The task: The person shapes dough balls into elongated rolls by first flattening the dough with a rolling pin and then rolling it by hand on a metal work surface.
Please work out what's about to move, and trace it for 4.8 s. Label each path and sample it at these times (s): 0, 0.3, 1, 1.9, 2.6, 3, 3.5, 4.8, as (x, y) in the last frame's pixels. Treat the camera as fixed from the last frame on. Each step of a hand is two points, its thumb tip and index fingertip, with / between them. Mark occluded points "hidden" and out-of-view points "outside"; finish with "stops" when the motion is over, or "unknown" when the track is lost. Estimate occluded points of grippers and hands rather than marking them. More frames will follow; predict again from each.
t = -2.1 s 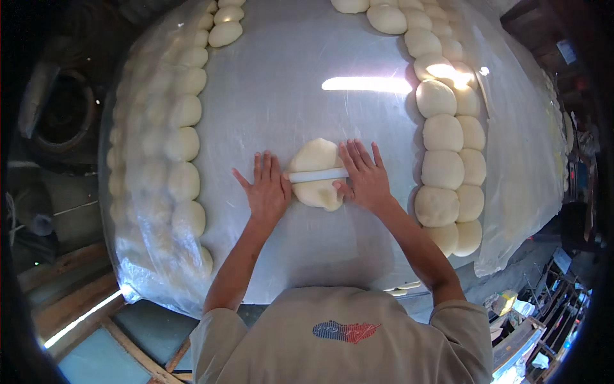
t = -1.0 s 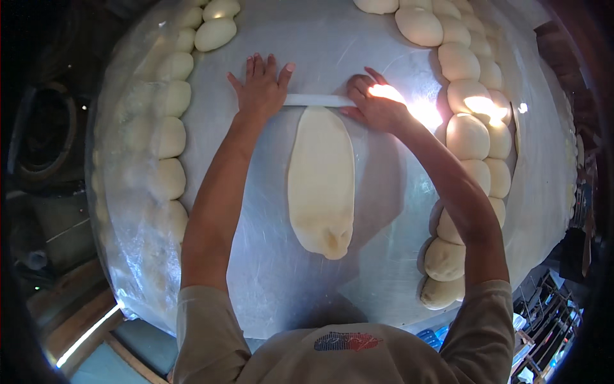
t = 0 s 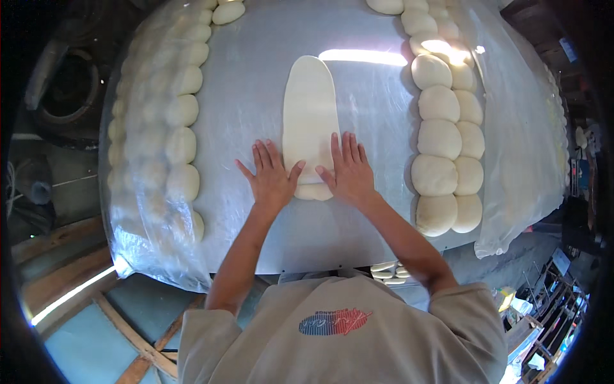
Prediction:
white rolling pin: (313, 179) (316, 187) (316, 229) (410, 167) stops
pale dough piece: (311, 128) (310, 131) (312, 137) (319, 136) (338, 207) (349, 26) (326, 123) (327, 135)
left hand: (299, 152)/(265, 131) (304, 148)/(269, 128) (288, 239)/(263, 216) (307, 65)/(304, 64) (272, 107)/(271, 90) outside (310, 195)/(313, 184) (304, 235)/(307, 223)
right hand: (319, 154)/(340, 123) (324, 142)/(346, 111) (349, 240)/(353, 225) (325, 69)/(327, 66) (444, 119)/(420, 77) outside (351, 195)/(345, 183) (317, 221)/(322, 197)

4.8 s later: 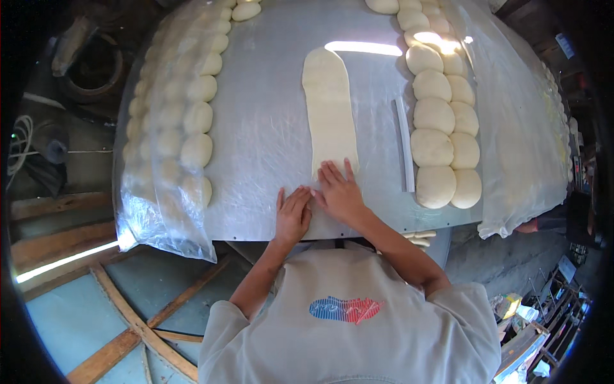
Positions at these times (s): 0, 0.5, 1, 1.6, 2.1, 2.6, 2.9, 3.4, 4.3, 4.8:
pale dough piece: (330, 115) (330, 114) (327, 112) (330, 118) (329, 121) (330, 124) (331, 126) (331, 126) (335, 132) (333, 134)
left hand: (306, 208)/(310, 195) (295, 165)/(295, 153) (308, 65)/(305, 58) (311, 69)/(312, 65) (308, 66)/(310, 64) (313, 72)/(314, 67) (312, 82)/(314, 74) (310, 88)/(313, 72) (329, 103)/(311, 81) (326, 149)/(311, 129)
right hand: (319, 193)/(324, 171) (332, 220)/(338, 198) (337, 137)/(340, 119) (336, 70)/(333, 65) (333, 62)/(327, 57) (334, 66)/(331, 64) (339, 76)/(334, 67) (340, 88)/(340, 74) (342, 113)/(349, 96) (347, 130)/(356, 110)

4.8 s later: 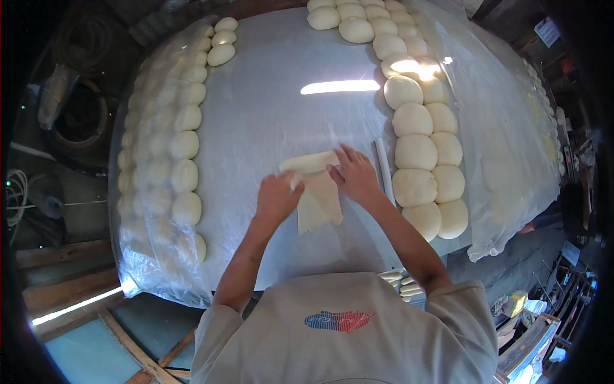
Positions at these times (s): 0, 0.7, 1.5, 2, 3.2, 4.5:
pale dough piece: (316, 182) (313, 192) (320, 224) (315, 176) (305, 181) (312, 198)
left hand: (309, 201)/(294, 179) (312, 224)/(291, 198) (309, 261)/(299, 225) (295, 210)/(302, 195) (306, 185)/(288, 156) (276, 242)/(257, 220)
right hand: (329, 178)/(337, 155) (332, 216)/(339, 189) (339, 243)/(336, 211) (342, 205)/(333, 187) (304, 170)/(310, 142) (311, 214)/(317, 180)

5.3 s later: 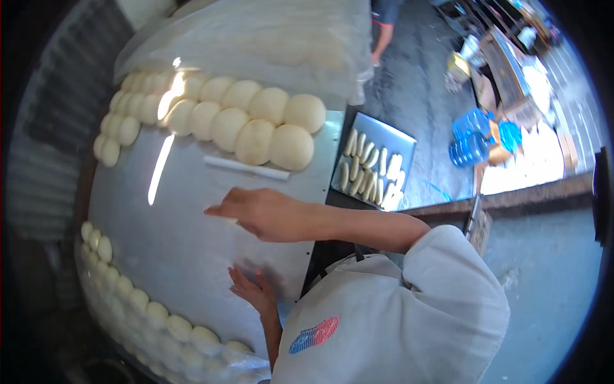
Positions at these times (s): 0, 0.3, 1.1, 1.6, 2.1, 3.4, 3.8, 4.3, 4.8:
white rolling pin: (247, 168) (247, 168) (247, 168) (247, 168) (247, 168) (247, 168) (247, 168) (247, 168) (235, 196)
pale dough piece: (230, 218) (321, 189) (419, 162) (431, 149) (414, 141) hidden hidden hidden hidden
pale dough piece: (128, 131) (128, 131) (128, 131) (128, 131) (128, 131) (129, 127) (107, 122) (191, 237) (191, 237)
left hand: (256, 272)/(235, 268) (267, 238)/(246, 228) (251, 239)/(233, 231) (243, 238)/(224, 230) (245, 245)/(225, 240) (237, 267)/(220, 274) (233, 265)/(216, 271) (226, 266)/(208, 271) (227, 273)/(209, 279)
right hand: (246, 225)/(224, 217) (345, 168)/(331, 156) (433, 148)/(434, 143) (444, 139)/(447, 135) (403, 211)/(405, 211) (135, 142)/(125, 131) (110, 107)/(103, 109) (236, 240)/(216, 229) (257, 189)/(251, 180)

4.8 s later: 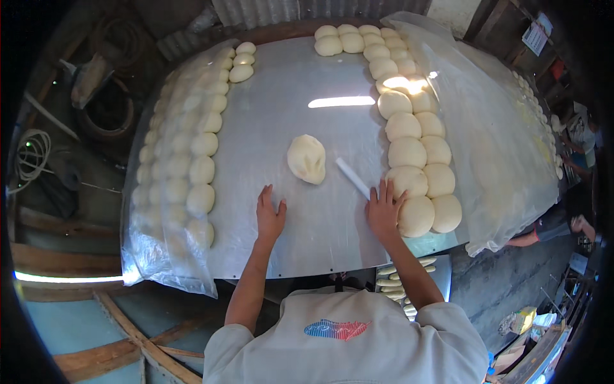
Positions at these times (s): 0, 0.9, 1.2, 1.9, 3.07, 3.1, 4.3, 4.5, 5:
white rolling pin: (361, 185) (306, 137) (300, 114) (297, 97) (315, 186) (317, 190) (364, 183) (385, 192) (386, 200)
pale dough piece: (307, 158) (309, 150) (306, 144) (309, 143) (307, 147) (308, 149) (311, 156) (311, 156) (311, 171)
left hand: (285, 202)/(271, 186) (289, 133)/(274, 119) (280, 104)/(268, 94) (278, 83)/(269, 80) (300, 178)/(280, 163) (302, 188)/(283, 173) (281, 201)/(265, 187) (277, 149)/(266, 138) (294, 112)/(291, 104)
right hand: (372, 202)/(377, 194) (320, 131)/(329, 107) (305, 99)/(314, 80) (309, 98)/(310, 89) (321, 167)/(329, 146) (326, 179)/(333, 158) (371, 228)/(372, 209) (368, 220)/(369, 202) (299, 108)/(304, 96)

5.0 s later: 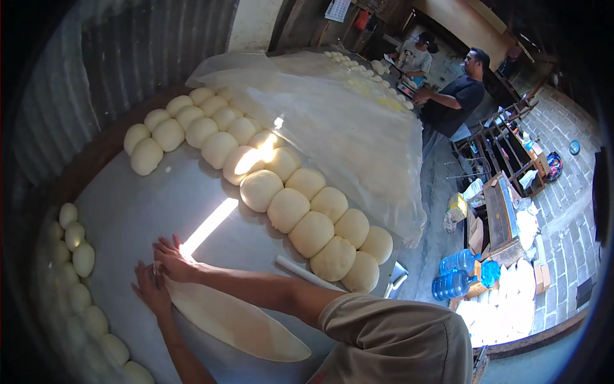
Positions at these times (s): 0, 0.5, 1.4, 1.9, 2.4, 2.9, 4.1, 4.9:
pale dough piece: (233, 322) (228, 320) outside (235, 336) (247, 319) (254, 325) (257, 327) (241, 316)
left hand: (157, 272)/(146, 265) (148, 282)/(148, 280) outside (205, 344)/(205, 333) (294, 362)/(288, 353) (309, 372)/(294, 367) (289, 375)/(271, 374) (181, 281)/(173, 277)
right hand: (160, 267)/(153, 249) (169, 272)/(166, 269) outside (248, 283)/(233, 277) (312, 341)/(301, 337) (316, 352)/(301, 340) (317, 368)/(302, 358) (202, 274)/(192, 259)

